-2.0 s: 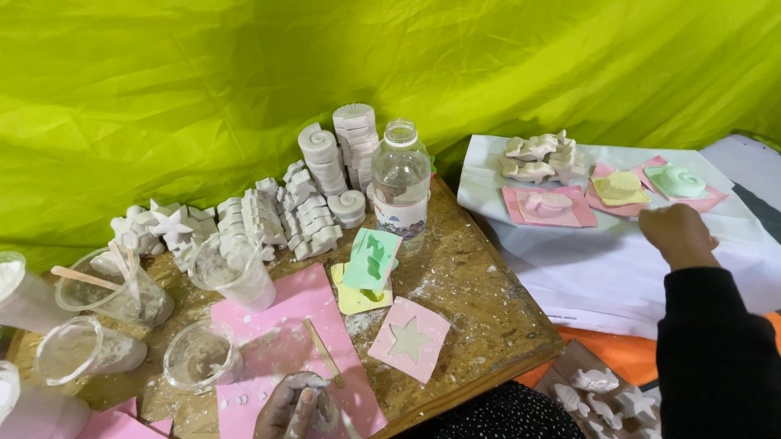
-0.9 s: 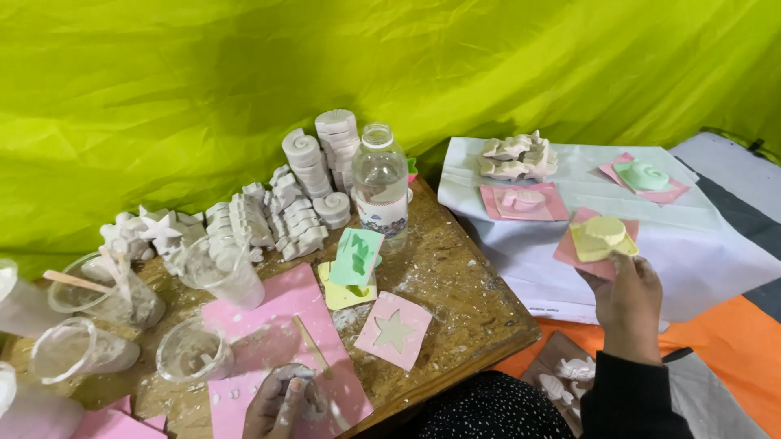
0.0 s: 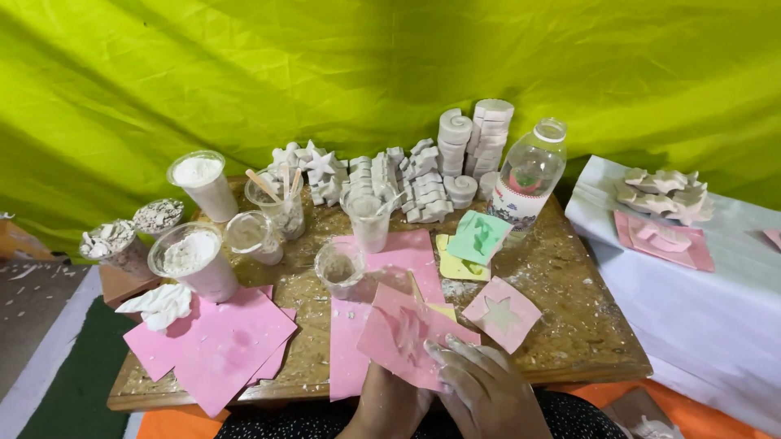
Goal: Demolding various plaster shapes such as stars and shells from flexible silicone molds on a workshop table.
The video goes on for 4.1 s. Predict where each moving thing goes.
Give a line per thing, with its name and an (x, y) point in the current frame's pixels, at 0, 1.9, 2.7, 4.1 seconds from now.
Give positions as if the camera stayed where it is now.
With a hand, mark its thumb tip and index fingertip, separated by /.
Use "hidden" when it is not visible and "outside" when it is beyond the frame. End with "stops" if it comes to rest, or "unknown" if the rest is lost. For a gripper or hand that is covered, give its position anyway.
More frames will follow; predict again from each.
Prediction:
yellow silicone shell mold: (443, 313) hidden (413, 329) (421, 331)
small stained pink sheet: (409, 337) (221, 332) stops
right hand: (439, 387)/(440, 366) (247, 399)/(256, 382) (441, 314)/(438, 313) (441, 302)/(415, 303)

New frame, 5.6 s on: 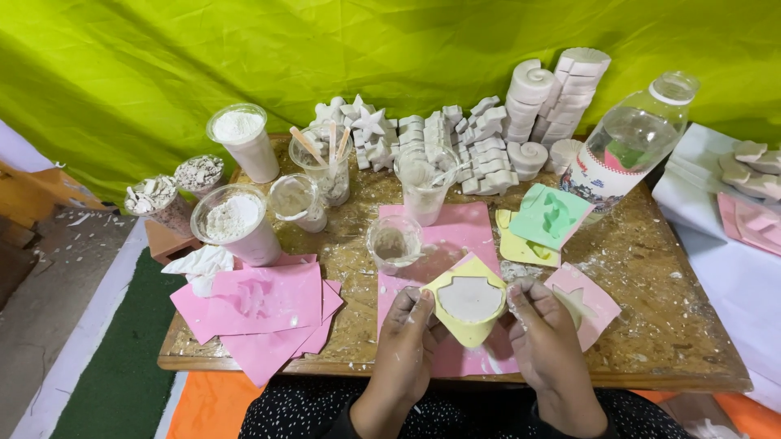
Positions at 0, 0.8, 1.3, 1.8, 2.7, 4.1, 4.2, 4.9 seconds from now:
yellow silicone shell mold: (469, 305) (468, 305) (463, 295) (467, 299) (514, 303) (683, 264) (677, 264) (696, 269)
plaster scallop shell: (469, 299) (467, 292) (452, 325) (450, 316) (475, 326) (462, 320) stops
left hand: (427, 298)/(432, 304) (430, 295)/(432, 296) (411, 291)/(452, 292) (421, 292)/(454, 293) (451, 308)/(475, 307) (444, 308)/(464, 300) stops
right hand: (512, 290)/(507, 294) (509, 292)/(503, 286) (455, 335)/(458, 317) (479, 329)/(481, 327) (544, 299)/(542, 302) (716, 264)/(711, 259) (703, 262)/(699, 257) (708, 266)/(726, 275)

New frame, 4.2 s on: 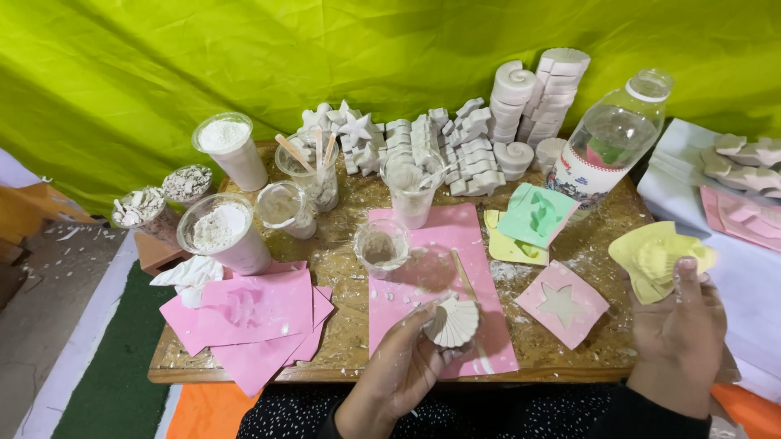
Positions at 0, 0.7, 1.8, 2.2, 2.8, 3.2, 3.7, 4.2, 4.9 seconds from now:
yellow silicone shell mold: (659, 260) (677, 264) (659, 255) (673, 255) (622, 264) stops
plaster scallop shell: (453, 322) (452, 321) (452, 319) (452, 319) (439, 315) (433, 311) (434, 309) (427, 310) (427, 316)
left hand: (433, 311)/(452, 305) (433, 311)/(453, 301) (428, 306)/(452, 294) (430, 307)/(452, 293) (415, 303)/(434, 286) (410, 303)/(426, 285) (402, 297)/(436, 290) (389, 295)/(434, 280) (401, 293)/(430, 276)
right hand: (686, 257)/(683, 251) (691, 260)/(709, 269) (661, 265)/(678, 255) (659, 262)/(690, 258) (635, 266)/(699, 258) (461, 321)/(477, 277) (452, 330)/(446, 316) (437, 341)/(432, 340) (457, 338)/(452, 291)

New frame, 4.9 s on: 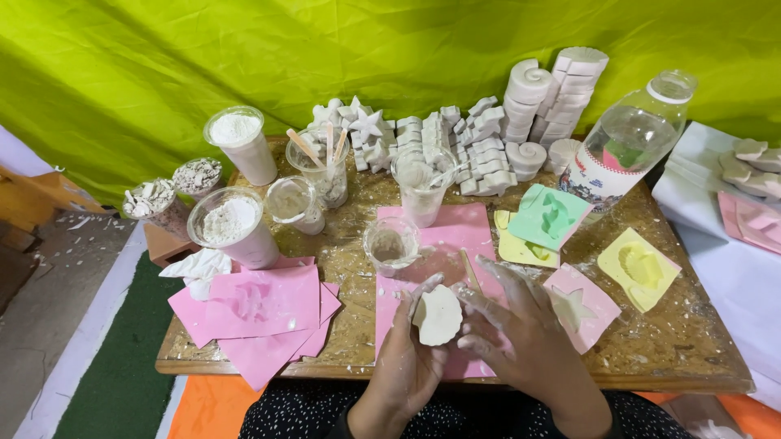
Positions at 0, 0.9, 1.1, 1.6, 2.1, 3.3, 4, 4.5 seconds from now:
plaster scallop shell: (437, 315) (432, 316) (442, 329) (449, 338) (449, 336) (444, 321) (435, 314) (427, 311)
wooden craft stick: (472, 276) (473, 295) (453, 314) (458, 322) (463, 307) (442, 327) (427, 340) (434, 337)
left hand: (411, 291)/(441, 275) (412, 292)/(438, 277) (418, 294)/(456, 286) (424, 299)/(461, 300) (409, 295)/(462, 302) (403, 302)/(446, 279) (381, 295)/(439, 277) (378, 290)/(433, 272)
right hand: (467, 338)/(462, 290) (499, 312)/(493, 313) (485, 323)/(477, 320) (491, 327)/(491, 326) (487, 319)/(490, 324) (453, 347)/(458, 341) (458, 351)/(456, 351) (458, 348)/(460, 342)

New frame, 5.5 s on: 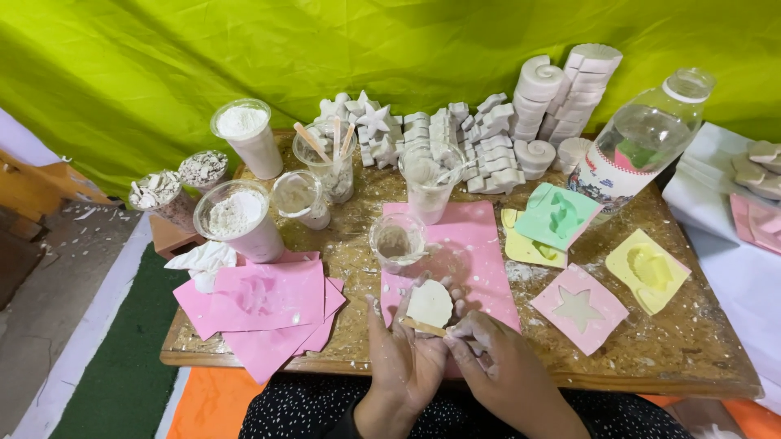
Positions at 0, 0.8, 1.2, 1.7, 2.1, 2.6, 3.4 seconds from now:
plaster scallop shell: (428, 306) (431, 306) (433, 311) (434, 314) (437, 316) (457, 339) (446, 337)
wooden craft stick: (428, 328) (435, 339) (448, 323) (483, 286) hidden hidden hidden
left hand: (369, 297)/(425, 273) (371, 292)/(429, 271) (377, 293)/(434, 271) (389, 286)/(438, 273) (420, 302)/(425, 268) (434, 305)/(464, 293) (412, 290)/(450, 280)
right hand: (456, 343)/(456, 337) (459, 346)/(463, 351) (473, 333)/(476, 334) (504, 312)/(502, 316) (471, 327)/(472, 289) (470, 353)/(477, 320) (439, 376)/(445, 312)

